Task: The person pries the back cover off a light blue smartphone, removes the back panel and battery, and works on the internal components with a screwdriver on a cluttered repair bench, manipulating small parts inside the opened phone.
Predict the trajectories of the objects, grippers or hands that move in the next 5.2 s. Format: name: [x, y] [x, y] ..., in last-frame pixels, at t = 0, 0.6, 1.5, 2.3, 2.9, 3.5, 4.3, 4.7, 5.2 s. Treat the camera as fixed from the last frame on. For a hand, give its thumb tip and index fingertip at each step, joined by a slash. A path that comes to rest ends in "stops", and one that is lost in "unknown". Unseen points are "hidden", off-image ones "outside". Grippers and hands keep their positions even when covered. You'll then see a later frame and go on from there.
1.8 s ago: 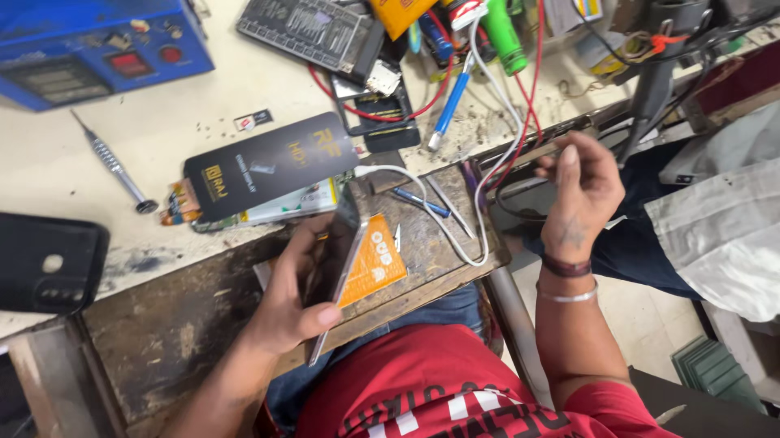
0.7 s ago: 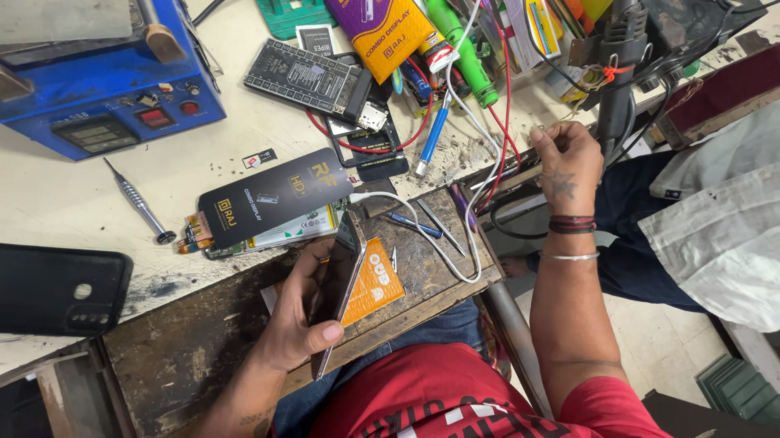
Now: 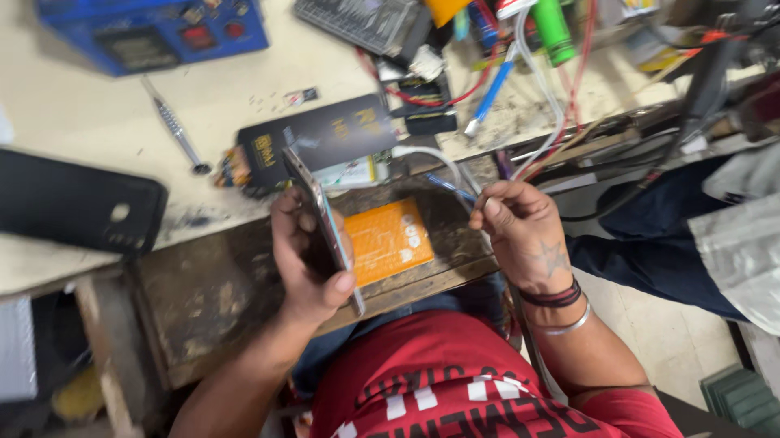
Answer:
smartphone body with black screen: [322, 229] [294, 222] [296, 210] [302, 197] [299, 197] [301, 191] [322, 181] [329, 207] [296, 227]
SIM ejector pin on a rubber string: [475, 207] [374, 277] [375, 252] [378, 239] [629, 117] [654, 74] stops
left hand: [352, 273]/[310, 189] [340, 247]/[267, 201] [359, 231]/[261, 202] [366, 217]/[265, 189] [361, 216]/[263, 189] [358, 208]/[263, 176] [377, 200]/[280, 170] [376, 222]/[287, 201] [344, 236]/[261, 227]
right hand: [491, 204]/[492, 194] [389, 276]/[396, 266] [387, 257]/[392, 254] [396, 243]/[400, 240] [624, 122]/[620, 123] [421, 223]/[410, 223] [388, 231]/[381, 208] [382, 252]/[385, 231] [364, 268]/[358, 242]

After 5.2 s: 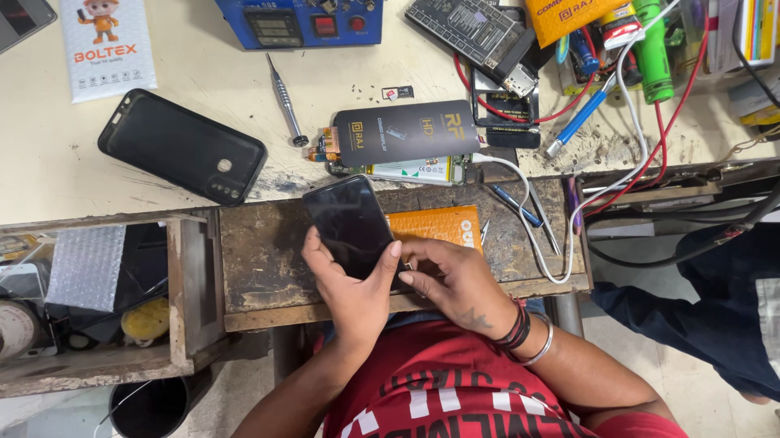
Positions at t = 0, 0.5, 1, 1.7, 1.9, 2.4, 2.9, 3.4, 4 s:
smartphone body with black screen: [353, 227] [355, 225] [353, 222] [335, 244] [330, 248] [325, 244] [384, 264] [436, 253] [428, 265]
SIM tray with red SIM card: [407, 265] [408, 262] [408, 259] [385, 185] [322, 173] [161, 140] [156, 118] stops
left hand: [395, 245]/[322, 222] [395, 242]/[320, 218] [395, 241]/[324, 217] [378, 258]/[300, 234] [376, 263]/[295, 236] [368, 259]/[294, 228] [382, 269]/[385, 236] [445, 258]/[443, 235] [437, 270]/[433, 245]
right hand: [407, 279]/[406, 253] [409, 269]/[403, 260] [404, 269]/[406, 255] [392, 183]/[396, 180] [247, 148]/[253, 137] [159, 134]/[153, 122] [401, 288]/[390, 275] [460, 337]/[429, 317] [437, 325]/[420, 312]

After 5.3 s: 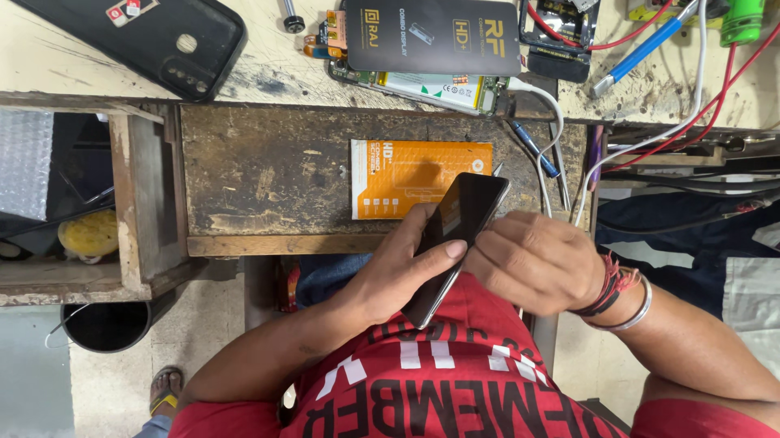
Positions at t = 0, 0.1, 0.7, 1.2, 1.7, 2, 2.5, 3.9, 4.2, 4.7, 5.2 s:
smartphone body with black screen: [455, 243] [457, 246] [456, 251] [450, 255] [439, 268] [428, 274] [441, 268] [437, 254] stops
left hand: [458, 246]/[454, 218] [462, 249]/[452, 219] [467, 270]/[457, 224] [454, 274]/[464, 231] [430, 279]/[458, 247] [421, 285]/[458, 258] [428, 281]/[469, 261] [410, 252]/[460, 227] [412, 251]/[463, 224] [413, 252]/[459, 221] [409, 252]/[454, 221]
right hand: [479, 256]/[469, 246] [474, 246]/[477, 237] [468, 243]/[495, 221] [470, 241]/[506, 208] [467, 245]/[497, 206] [453, 256]/[488, 219] [481, 235]/[505, 207] [470, 248]/[484, 219] [470, 249]/[484, 224] [470, 249]/[486, 226] [465, 252]/[475, 235]

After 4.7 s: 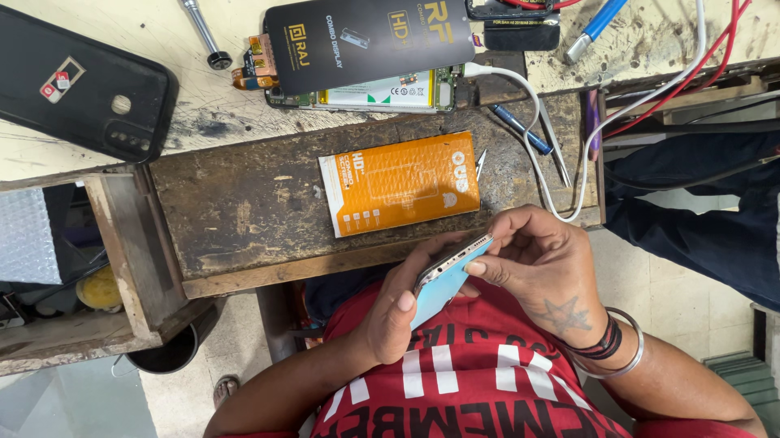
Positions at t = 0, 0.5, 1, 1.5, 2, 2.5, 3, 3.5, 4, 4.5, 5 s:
smartphone body with black screen: [440, 277] [437, 279] [434, 283] [424, 288] [409, 283] [382, 242] [365, 210] [358, 205] [354, 196] [410, 238] [415, 236]
light blue phone back cover: [441, 288] [438, 288] [436, 290] [425, 293] [410, 287] [384, 245] [366, 211] [360, 206] [355, 198] [412, 239] [416, 236]
left hand: [406, 292]/[459, 235] [403, 291]/[454, 235] [395, 294]/[450, 234] [382, 296]/[453, 253] [357, 284]/[449, 269] [330, 249]/[417, 214] [305, 228]/[392, 174] [295, 231]/[386, 166] [292, 223]/[366, 150] [296, 228]/[407, 207] [377, 226]/[427, 212]
right hand: [475, 263]/[489, 236] [470, 268]/[478, 247] [454, 292]/[473, 265] [439, 305]/[455, 288] [435, 305]/[443, 291] [422, 259]/[445, 260] [414, 235]/[431, 226] [416, 224]/[427, 222] [414, 220]/[411, 223] [469, 192]/[481, 182] [451, 211]/[470, 167]

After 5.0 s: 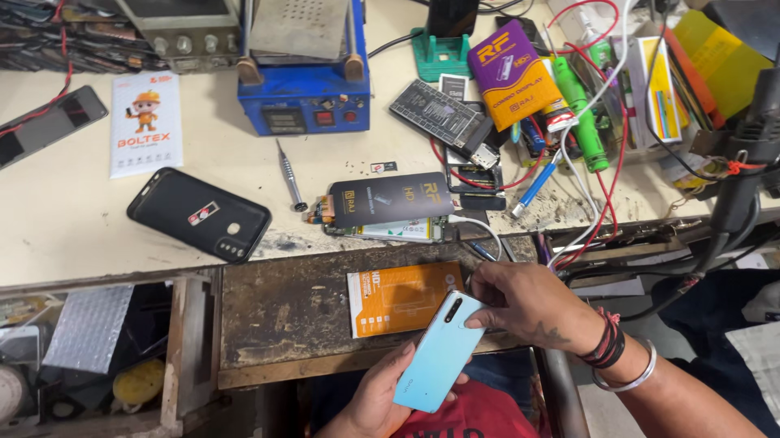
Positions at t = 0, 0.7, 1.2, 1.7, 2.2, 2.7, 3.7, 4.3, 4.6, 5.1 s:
smartphone body with black screen: [440, 352] [434, 356] [429, 356] [428, 365] [431, 373] [431, 377] [429, 371] [422, 351] stops
light blue phone back cover: [441, 352] [436, 356] [430, 358] [429, 366] [432, 374] [432, 379] [433, 380] [445, 383] [452, 382] [473, 376]
left hand: [407, 342]/[448, 334] [400, 352]/[440, 335] [392, 358]/[429, 334] [391, 368]/[425, 340] [397, 375]/[428, 348] [398, 380]/[426, 352] [399, 386]/[423, 353] [392, 376]/[411, 342] [394, 371]/[413, 335] [390, 366]/[415, 329]
right hand: [470, 327]/[483, 293] [459, 321]/[478, 305] [450, 314]/[467, 304] [451, 325]/[465, 309] [457, 332]/[471, 319] [461, 336]/[472, 327] [456, 348]/[469, 337] [471, 377]/[471, 363] [477, 375]/[480, 363] [499, 356]/[491, 339]

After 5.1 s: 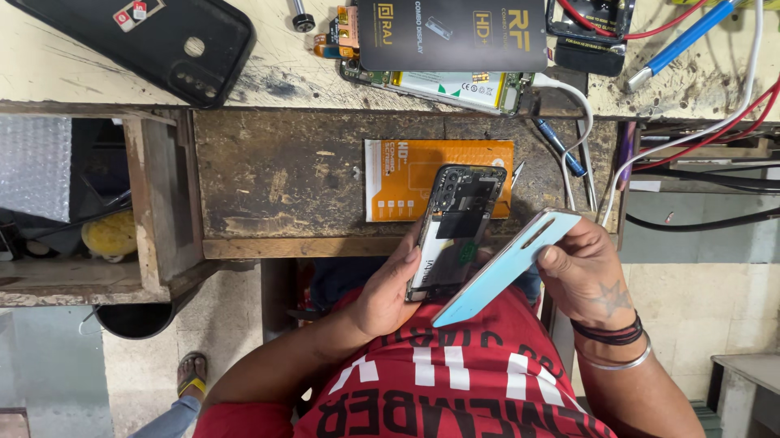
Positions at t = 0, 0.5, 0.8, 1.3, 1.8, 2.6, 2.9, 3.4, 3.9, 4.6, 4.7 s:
smartphone body with black screen: [453, 231] [447, 224] [461, 245] [437, 243] [429, 245] [423, 241] [423, 239] [417, 239] [419, 237] [425, 243] [422, 244]
light blue phone back cover: [507, 268] [485, 252] [459, 245] [430, 241] [422, 243] [416, 239] [417, 237] [411, 237] [413, 235] [420, 242] [417, 242]
left hand: [417, 250]/[449, 208] [443, 295]/[447, 216] [419, 263]/[453, 222] [390, 242]/[457, 238] [381, 245]/[446, 247] [374, 252]/[429, 244] [373, 251]/[425, 240] [367, 254]/[419, 245] [371, 250]/[425, 242] [393, 260]/[432, 230] [390, 260]/[425, 229]
right hand: [546, 252]/[539, 231] [523, 256]/[517, 225] [517, 256]/[510, 216] [502, 264]/[493, 232] [473, 273]/[482, 229] [471, 263]/[480, 224] [472, 263]/[482, 221] [468, 262]/[484, 216] [467, 260]/[487, 215] [493, 237]/[490, 219] [490, 236]/[489, 218]

